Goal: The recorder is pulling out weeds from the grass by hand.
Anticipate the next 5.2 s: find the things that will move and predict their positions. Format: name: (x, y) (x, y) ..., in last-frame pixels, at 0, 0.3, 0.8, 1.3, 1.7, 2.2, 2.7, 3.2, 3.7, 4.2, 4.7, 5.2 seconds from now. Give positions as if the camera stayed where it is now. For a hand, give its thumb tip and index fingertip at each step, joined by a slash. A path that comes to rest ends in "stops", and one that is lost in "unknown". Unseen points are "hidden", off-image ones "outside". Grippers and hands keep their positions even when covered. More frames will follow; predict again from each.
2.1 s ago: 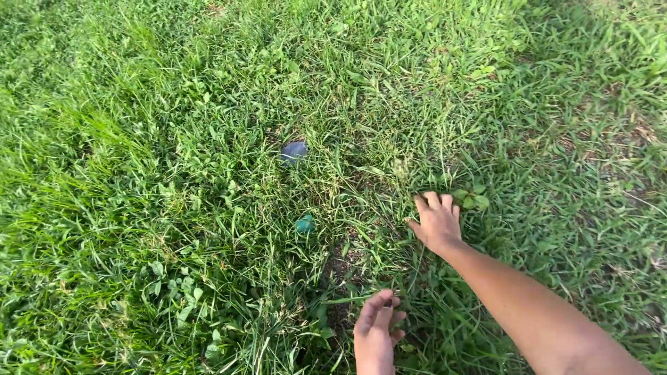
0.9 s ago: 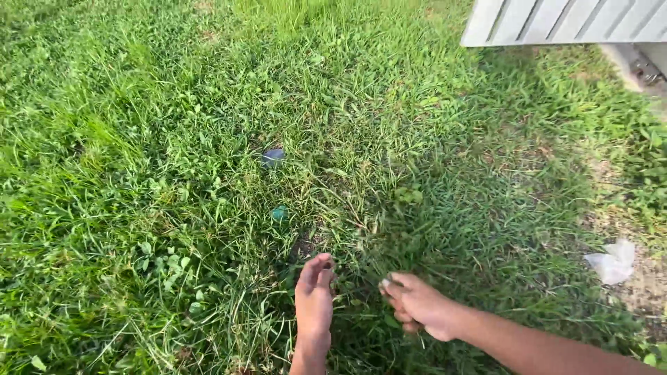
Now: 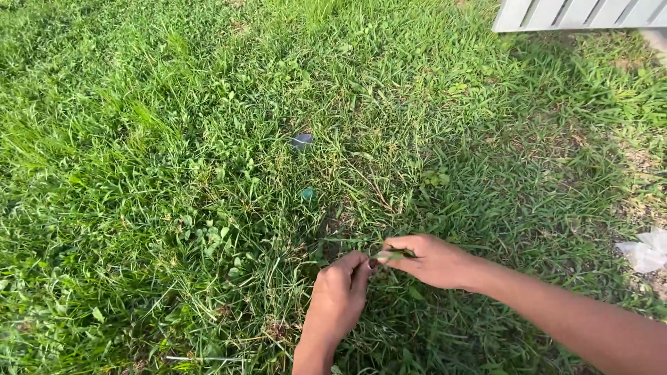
small tuft of grass blades: (392, 255) (398, 257) (399, 253) (407, 262) (409, 261) (382, 244) (393, 249) (401, 247) (418, 251) hidden hidden hidden
left hand: (365, 265)/(363, 262) (359, 233)/(361, 259) (365, 238)/(375, 252) (362, 251)/(366, 254) (379, 250)/(383, 270) (356, 245)/(354, 269) (368, 250)/(382, 262) (385, 247)/(390, 262) (348, 243)/(330, 227) (375, 264)/(375, 253) (390, 273)/(388, 258) (402, 281)/(400, 268)
right hand: (380, 258)/(380, 262) (383, 234)/(417, 259) (385, 223)/(396, 260) (390, 254)/(398, 272) (388, 252)/(394, 268) (384, 231)/(406, 250) (387, 239)/(385, 258) (401, 259)/(394, 262) (412, 216)/(390, 215) (402, 202)/(388, 211) (436, 297)/(419, 290) (436, 277)/(437, 277)

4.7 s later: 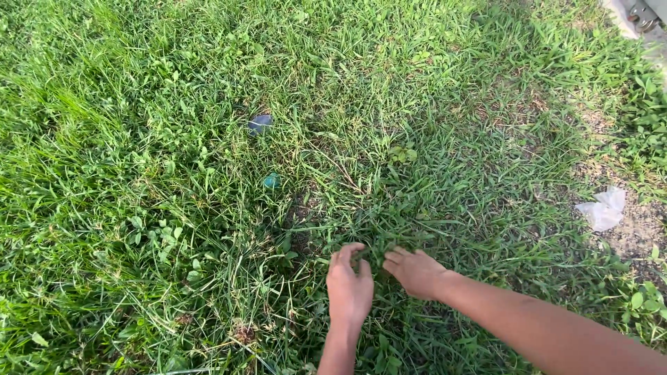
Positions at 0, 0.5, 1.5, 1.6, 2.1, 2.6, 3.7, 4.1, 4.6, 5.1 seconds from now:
small leafy weed sprig: hidden hidden (426, 215) (417, 217) (367, 246) (357, 259) (353, 254) (353, 247) hidden hidden
left hand: (362, 263)/(358, 247) (375, 268)/(372, 254) (378, 248)/(376, 229) (377, 246)/(374, 229) (355, 244)/(358, 231) (340, 259)/(340, 250) (347, 261)/(342, 266) (317, 252)/(327, 266) (335, 273)/(324, 262) (320, 282)/(303, 263)
right hand: (409, 281)/(392, 274) (409, 258)/(410, 257) (423, 216)/(423, 216) (415, 220)/(419, 216) (383, 255)/(383, 259) (364, 279)/(354, 269) (352, 260)/(359, 271) (348, 246)/(351, 261) (366, 220)/(358, 230) (370, 196)/(368, 186)

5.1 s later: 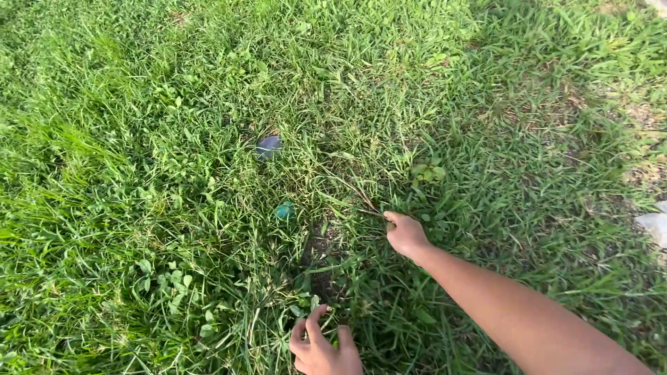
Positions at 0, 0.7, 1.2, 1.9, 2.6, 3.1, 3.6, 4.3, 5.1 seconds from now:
long branching grass stalk: (362, 195) (400, 201) (400, 230) (414, 256) (312, 216) (375, 245) (404, 244) (417, 238) (401, 232)
left hand: (342, 332)/(322, 311) (349, 328)/(327, 301) (370, 328)/(369, 304) (374, 307)/(379, 301) (335, 306)/(338, 297) (365, 309)/(369, 300) (342, 304)/(352, 303) (355, 315)/(380, 319) (369, 303)/(382, 315)
right hand: (391, 226)/(387, 213) (414, 230)/(410, 247) (402, 249)/(404, 290) (395, 305)/(372, 297) (381, 332)/(359, 306) (374, 287)/(358, 283) (367, 304)/(354, 302) (401, 274)/(390, 281) (388, 268)/(378, 277)

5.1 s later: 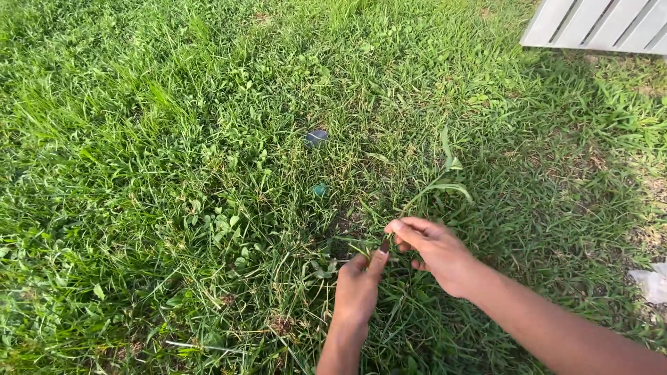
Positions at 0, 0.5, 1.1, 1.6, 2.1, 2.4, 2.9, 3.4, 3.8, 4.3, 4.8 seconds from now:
long branching grass stalk: (417, 198) (453, 180) (361, 220) (330, 213) (369, 211) (387, 216) (384, 219) (364, 250) (382, 258) (369, 257) (379, 262)
left hand: (379, 251)/(386, 267) (393, 277)/(390, 285) (366, 251)/(372, 248) (341, 239)/(344, 231) (363, 248)/(367, 240) (371, 248)/(371, 243) (382, 254)/(395, 255) (344, 241)/(348, 231) (359, 262)/(366, 241) (355, 259)/(366, 256) (366, 268)/(364, 238)
right hand: (401, 226)/(391, 233) (431, 205)/(424, 212) (375, 297)/(372, 283) (391, 257)/(387, 269) (389, 236)/(381, 221) (388, 222)/(375, 228) (396, 218)/(408, 236) (378, 255)/(366, 269) (387, 251)/(381, 266) (377, 256)/(375, 274) (386, 261)/(382, 277)

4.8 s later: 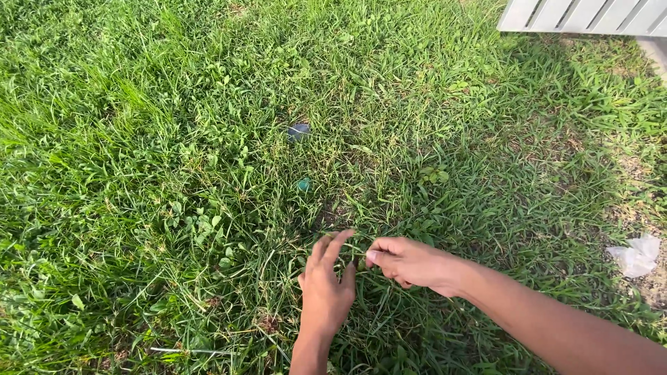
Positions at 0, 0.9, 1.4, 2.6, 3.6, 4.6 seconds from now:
long branching grass stalk: (365, 256) (370, 256) (385, 267) (367, 254) (359, 243) (375, 234)
left hand: (352, 264)/(349, 233) (364, 264)/(374, 269) (359, 251)/(359, 242) (351, 247)/(348, 244) (346, 246)/(355, 249) (345, 250)/(349, 264)
right hand: (371, 255)/(368, 271) (374, 259)/(388, 275) (371, 246)/(371, 261) (368, 250)/(365, 265) (368, 244)/(359, 254) (379, 232)/(379, 246)

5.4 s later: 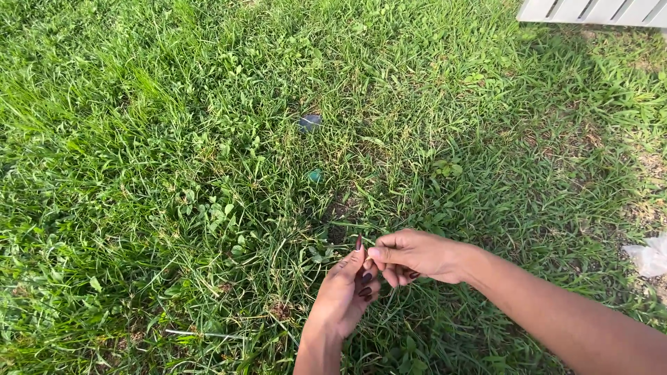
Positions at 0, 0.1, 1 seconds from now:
left hand: (359, 246)/(369, 265) (356, 243)/(366, 260) (314, 267)/(309, 253)
right hand: (372, 254)/(383, 273) (372, 252)/(381, 269) (347, 266)/(350, 237)

